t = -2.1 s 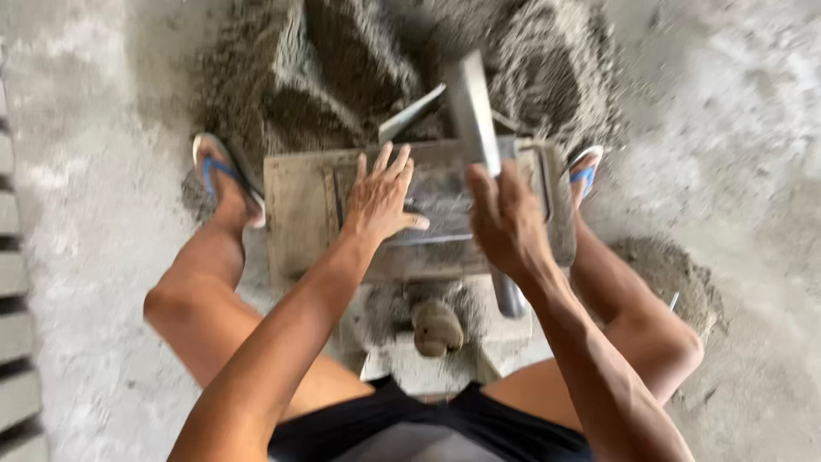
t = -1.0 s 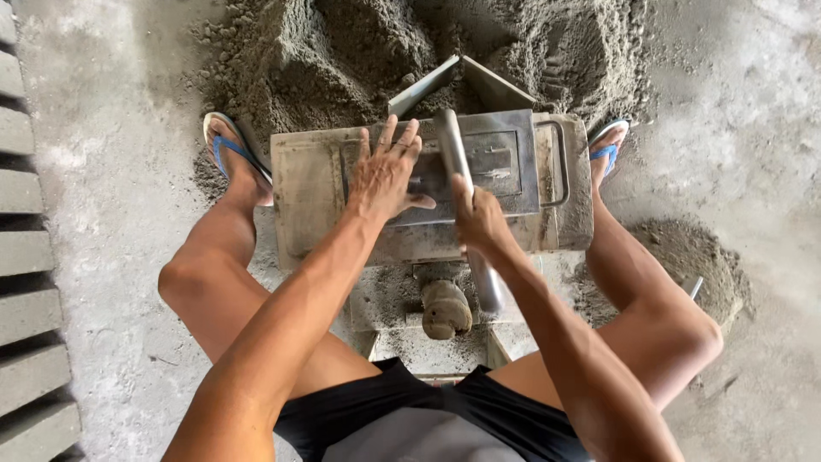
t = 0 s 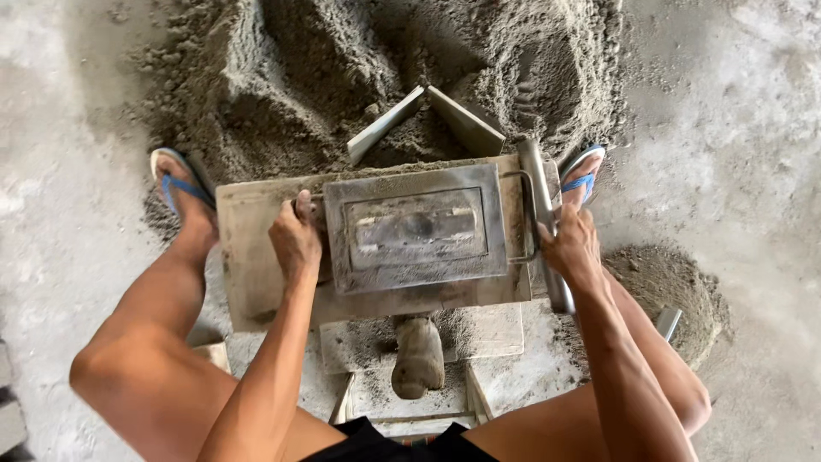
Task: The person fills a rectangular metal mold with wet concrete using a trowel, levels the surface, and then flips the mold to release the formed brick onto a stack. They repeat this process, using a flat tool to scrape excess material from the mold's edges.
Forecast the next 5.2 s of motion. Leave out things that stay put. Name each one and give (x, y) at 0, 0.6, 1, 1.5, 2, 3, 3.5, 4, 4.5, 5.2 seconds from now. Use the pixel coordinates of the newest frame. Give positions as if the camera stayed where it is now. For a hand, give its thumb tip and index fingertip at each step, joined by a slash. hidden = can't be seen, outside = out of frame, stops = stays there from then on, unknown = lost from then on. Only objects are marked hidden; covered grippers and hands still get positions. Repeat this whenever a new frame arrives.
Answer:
rectangular metal mold with handles: (416, 227) (418, 289) (405, 181) (434, 395) (430, 341) (413, 338) stops
metal mold lid with raised grip: (416, 227) (420, 288) (401, 181) (433, 404) (440, 431) (440, 397) (275, 262) (255, 239) (248, 241) (248, 241)
fresh concrete brick: hidden hidden hidden hidden (431, 381) (431, 381) (431, 381) (431, 381) (431, 381) (399, 335)
left hand: (304, 199)/(308, 219) (307, 304)/(314, 327) (312, 118)/(305, 136) (329, 360)/(330, 376) (354, 334)/(353, 343) (462, 441)/(451, 394) (291, 274)/(251, 272) (267, 243)/(222, 245) (330, 327)/(351, 332) (267, 294)/(323, 285)
right hand: (538, 232)/(554, 233) (488, 209)/(481, 199) (517, 161)/(508, 161) (556, 345)/(536, 351) (509, 318)/(508, 326) (492, 460)/(483, 435) (346, 322)/(328, 306) (293, 194)/(272, 161) (533, 310)/(520, 301) (482, 268)/(447, 287)

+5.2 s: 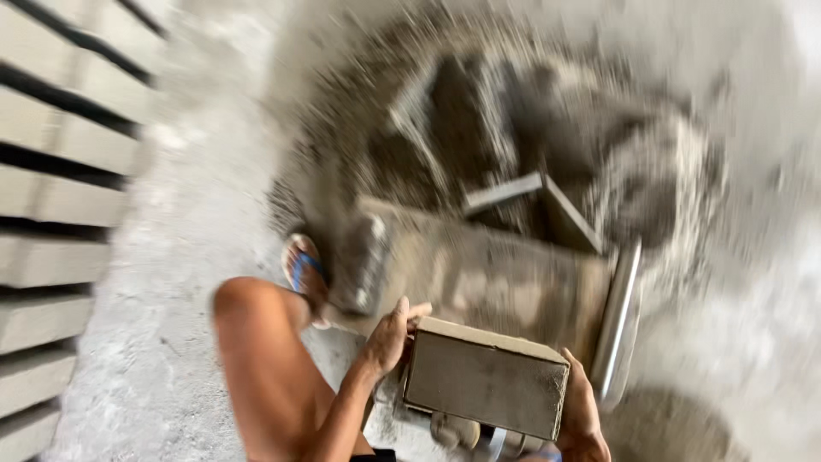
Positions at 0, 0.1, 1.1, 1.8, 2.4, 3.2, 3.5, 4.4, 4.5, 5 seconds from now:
fresh concrete brick: (488, 379) (458, 323) outside outside outside outside outside outside outside hidden
left hand: (405, 305)/(431, 314) (346, 245)/(396, 264) unknown
right hand: (565, 355)/(531, 358) (562, 274)/(540, 270) outside outside outside outside outside outside outside outside

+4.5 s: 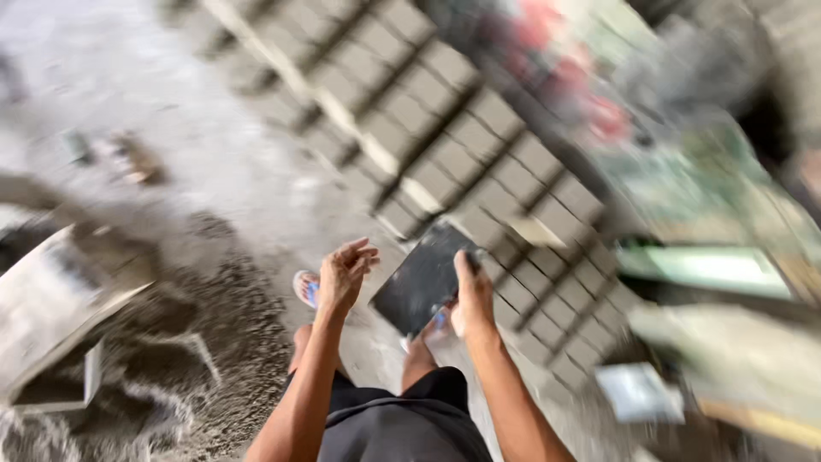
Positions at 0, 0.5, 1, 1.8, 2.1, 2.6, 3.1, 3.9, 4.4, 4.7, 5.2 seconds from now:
rectangular metal mold with handles: hidden outside outside outside outside outside outside outside (35, 234) outside (20, 311)
black rectangular base plate: (426, 278) (86, 169) outside outside outside outside (9, 319) (3, 309) stops
left hand: (369, 266)/(369, 244) (63, 241)/(56, 228) outside/(34, 160) outside outside outside/(31, 283) (20, 298)/(57, 297) (19, 237)/(16, 230) (79, 223)/(83, 215) (38, 210)/(41, 201) (52, 281)/(58, 277)
right hand: (455, 250)/(452, 257) (116, 147)/(138, 138) outside outside outside outside outside outside outside/(1, 272) outside outside

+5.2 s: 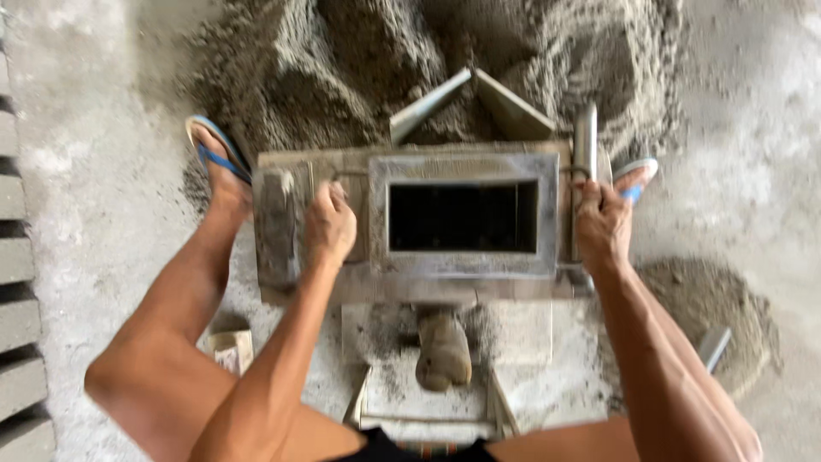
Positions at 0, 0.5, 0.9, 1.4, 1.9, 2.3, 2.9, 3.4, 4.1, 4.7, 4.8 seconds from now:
flat scraper plate: (430, 105) (445, 84) (304, 81) (352, 97) (394, 74) outside (432, 65) (462, 169) (390, 69) (385, 52) (380, 48)
flat scraper plate: (513, 105) (502, 84) (547, 83) (474, 87) (482, 90) (529, 20) (543, 50) (527, 258) (431, 128) (473, 98) (465, 105)
left hand: (334, 192)/(346, 207) (436, 118)/(421, 104) (290, 98)/(278, 101) (337, 126)/(335, 127) (394, 117)/(389, 109) (390, 76)/(390, 74) (407, 144)/(404, 119) (438, 178)/(449, 186) (374, 106)/(375, 102) (373, 90)/(374, 93) (370, 90)/(370, 91)
right hand: (594, 187)/(576, 209) (508, 108)/(522, 99) (572, 79)/(576, 90) (483, 115)/(485, 118) (481, 116)/(473, 120) (553, 56)/(535, 69) (560, 106)/(546, 125) (541, 273)/(526, 285) (451, 131)/(448, 129) (485, 93)/(504, 102) (476, 101)/(493, 109)

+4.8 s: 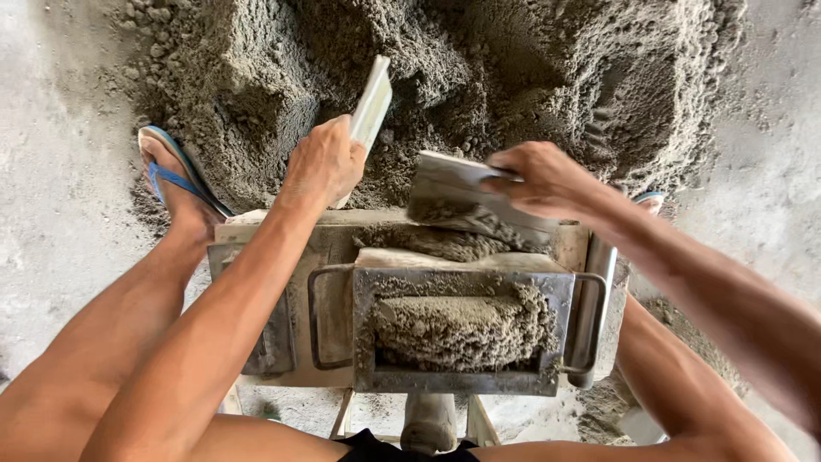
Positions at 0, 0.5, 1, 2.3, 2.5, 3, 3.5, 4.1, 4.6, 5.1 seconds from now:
flat scraper plate: (369, 109) (332, 261) (394, 297) (409, 295) (398, 307) (353, 296) (360, 178) (430, 151) stops
flat scraper plate: (477, 199) (434, 247) (464, 371) (544, 338) (576, 332) (682, 366) (681, 240) (519, 144) stops
wooden tamper block: hidden hidden hidden hidden hidden hidden (251, 404) hidden hidden (185, 423)
left hand: (357, 156)/(356, 148) (330, 307)/(322, 277) (390, 370)/(370, 339) (424, 384)/(397, 340) (390, 386)/(372, 336) (304, 368)/(356, 302) (353, 184)/(358, 162) (371, 163)/(368, 169) (215, 272)/(226, 264) (221, 366)/(166, 372)
right hand: (491, 191)/(511, 203) (462, 254)/(463, 252) (535, 407)/(495, 377) (532, 403)/(496, 351) (598, 422)/(587, 359) (682, 406)/(682, 424) (667, 246)/(671, 245) (566, 194)/(584, 185) (636, 309)/(629, 315) (81, 419)/(87, 402)

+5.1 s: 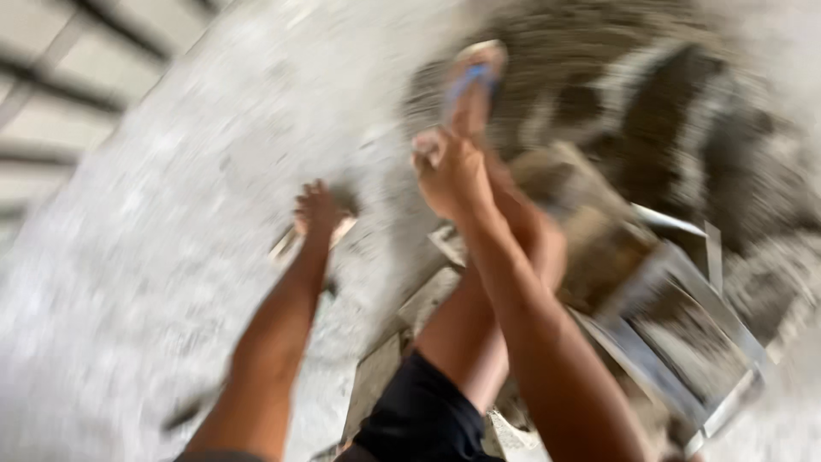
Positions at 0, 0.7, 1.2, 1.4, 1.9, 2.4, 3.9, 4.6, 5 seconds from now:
steel pipe: hidden hidden (762, 424) (757, 420) outside outside outside outside outside
wooden tamper block: (314, 228) (687, 157) outside outside outside (769, 404) (791, 408) (813, 430) outside
left hand: (351, 217)/(315, 180) (606, 119)/(595, 70) (813, 457)/(816, 402) (761, 445)/(788, 402) (733, 412)/(766, 389) (622, 353)/(688, 301) (637, 356)/(702, 311) (690, 411)/(737, 368) (692, 392)/(738, 374)
right hand: (424, 156)/(423, 150) outside (740, 403)/(739, 415) (734, 408)/(738, 415) outside outside (790, 439)/(720, 451) outside (782, 456)/(783, 425)

